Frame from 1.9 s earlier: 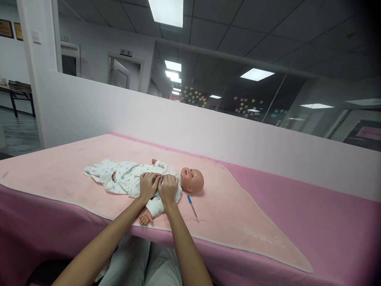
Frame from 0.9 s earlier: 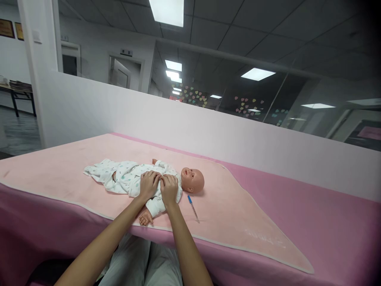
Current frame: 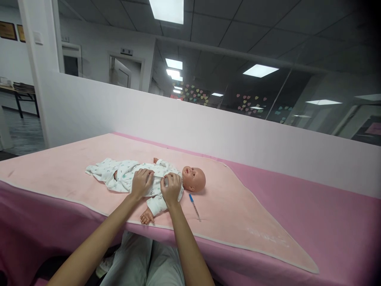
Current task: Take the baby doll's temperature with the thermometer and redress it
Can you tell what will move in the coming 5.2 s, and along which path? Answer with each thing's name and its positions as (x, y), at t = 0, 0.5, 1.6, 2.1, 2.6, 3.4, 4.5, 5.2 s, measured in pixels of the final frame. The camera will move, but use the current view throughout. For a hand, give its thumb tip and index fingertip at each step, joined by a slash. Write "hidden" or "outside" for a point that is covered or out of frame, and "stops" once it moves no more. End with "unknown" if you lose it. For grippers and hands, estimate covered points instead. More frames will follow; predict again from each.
white patterned baby onesie: (131, 178) (129, 178) (128, 178) (129, 178) (128, 177) (136, 177) (136, 176) (135, 171)
left hand: (153, 174)/(154, 175) (150, 174)/(151, 177) (150, 173)/(151, 176) (150, 174)/(151, 177) (148, 169)/(151, 167) (171, 169)/(172, 170) (167, 168)/(172, 161) (164, 167)/(168, 164)
right hand: (165, 178)/(164, 178) (152, 178)/(152, 178) (152, 176)/(152, 176) (151, 177)/(152, 178) (153, 180)/(153, 177) (203, 209)/(201, 213) (173, 175)/(172, 175) (177, 174)/(174, 176)

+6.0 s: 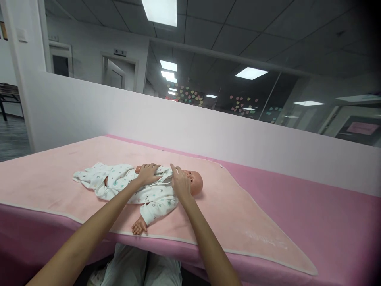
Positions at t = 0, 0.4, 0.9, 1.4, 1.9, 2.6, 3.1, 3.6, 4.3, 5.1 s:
baby doll: (188, 180) (185, 183) (185, 186) (184, 187) (184, 188) (184, 186) (184, 185) (184, 185) (184, 183) (184, 179)
left hand: (162, 176)/(161, 166) (164, 179)/(161, 167) (163, 179)/(161, 167) (163, 179)/(161, 167) (163, 179)/(161, 167) (163, 178)/(161, 167) (163, 178)/(161, 167) (163, 178)/(160, 167) (163, 178)/(162, 178) (162, 169)/(161, 172)
right hand: (176, 177)/(172, 171) (178, 180)/(175, 179) (190, 171)/(188, 175) (195, 177)/(191, 175) (196, 178)/(192, 176) (193, 175)/(190, 171) (192, 173)/(188, 173) (193, 172)/(189, 171) (194, 170)/(190, 170) (173, 177)/(169, 179)

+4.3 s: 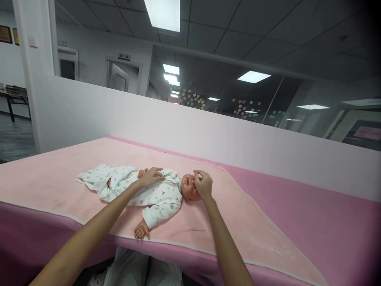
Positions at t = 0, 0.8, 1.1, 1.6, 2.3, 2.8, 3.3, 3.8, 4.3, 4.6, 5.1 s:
glass thermometer with blue end: hidden hidden (171, 177) (172, 182) (161, 187) (163, 187) (164, 187) (200, 216) stops
white patterned baby onesie: (130, 179) (130, 177) (130, 179) (130, 181) (130, 181) (130, 181) (130, 181) (130, 181) (130, 181) (136, 186) (138, 186)
left hand: (165, 180)/(164, 181) (164, 171)/(163, 175) (164, 181)/(165, 173) (147, 182)/(149, 182) (150, 187)/(152, 184) (151, 188)/(152, 184) (151, 188)/(153, 183) (150, 186)/(154, 182) (151, 183)/(154, 183) (167, 170)/(170, 172) (172, 180)/(173, 181)
right hand: (196, 173)/(192, 173) (174, 179)/(171, 181) (183, 173)/(179, 176) (189, 180)/(185, 181) (176, 188)/(176, 187) (177, 189)/(177, 187) (178, 190)/(178, 187) (209, 226)/(206, 223) (203, 208)/(200, 205) (176, 182)/(173, 180) (175, 188)/(173, 180)

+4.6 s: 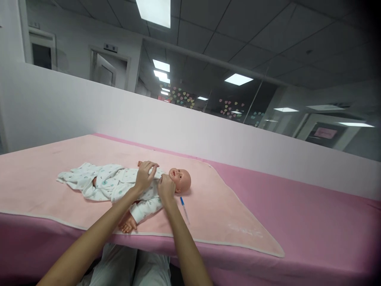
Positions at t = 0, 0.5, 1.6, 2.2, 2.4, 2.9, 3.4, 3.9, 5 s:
left hand: (156, 168)/(159, 169) (161, 177)/(162, 178) (159, 176)/(163, 176) (161, 178)/(164, 177) (160, 178)/(163, 177) (160, 179)/(164, 177) stops

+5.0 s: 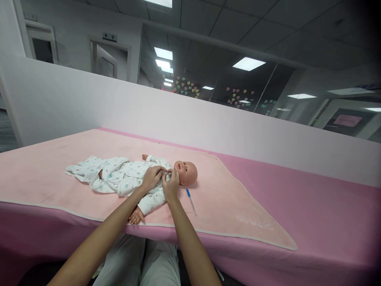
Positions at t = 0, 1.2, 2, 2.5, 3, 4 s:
left hand: (163, 170)/(167, 171) (154, 170)/(157, 167) stops
right hand: (167, 174)/(166, 172) (158, 172)/(157, 173) (158, 170)/(155, 171) stops

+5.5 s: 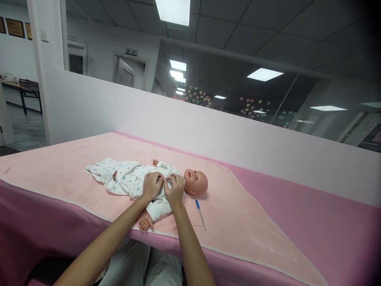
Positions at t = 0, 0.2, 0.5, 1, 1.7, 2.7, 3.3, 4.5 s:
white patterned baby onesie: (137, 180) (137, 179) (137, 179) (136, 179) (131, 175) (127, 178) stops
left hand: (162, 177)/(164, 179) (162, 176)/(163, 179) (162, 176)/(164, 178) (162, 176)/(164, 177) (151, 178)/(153, 178) stops
right hand: (166, 180)/(167, 181) (166, 180)/(165, 180) (168, 179)/(166, 179) (165, 179)/(165, 180) (162, 180)/(160, 177) (154, 179)/(154, 179) (157, 178)/(153, 180) (155, 177)/(153, 177)

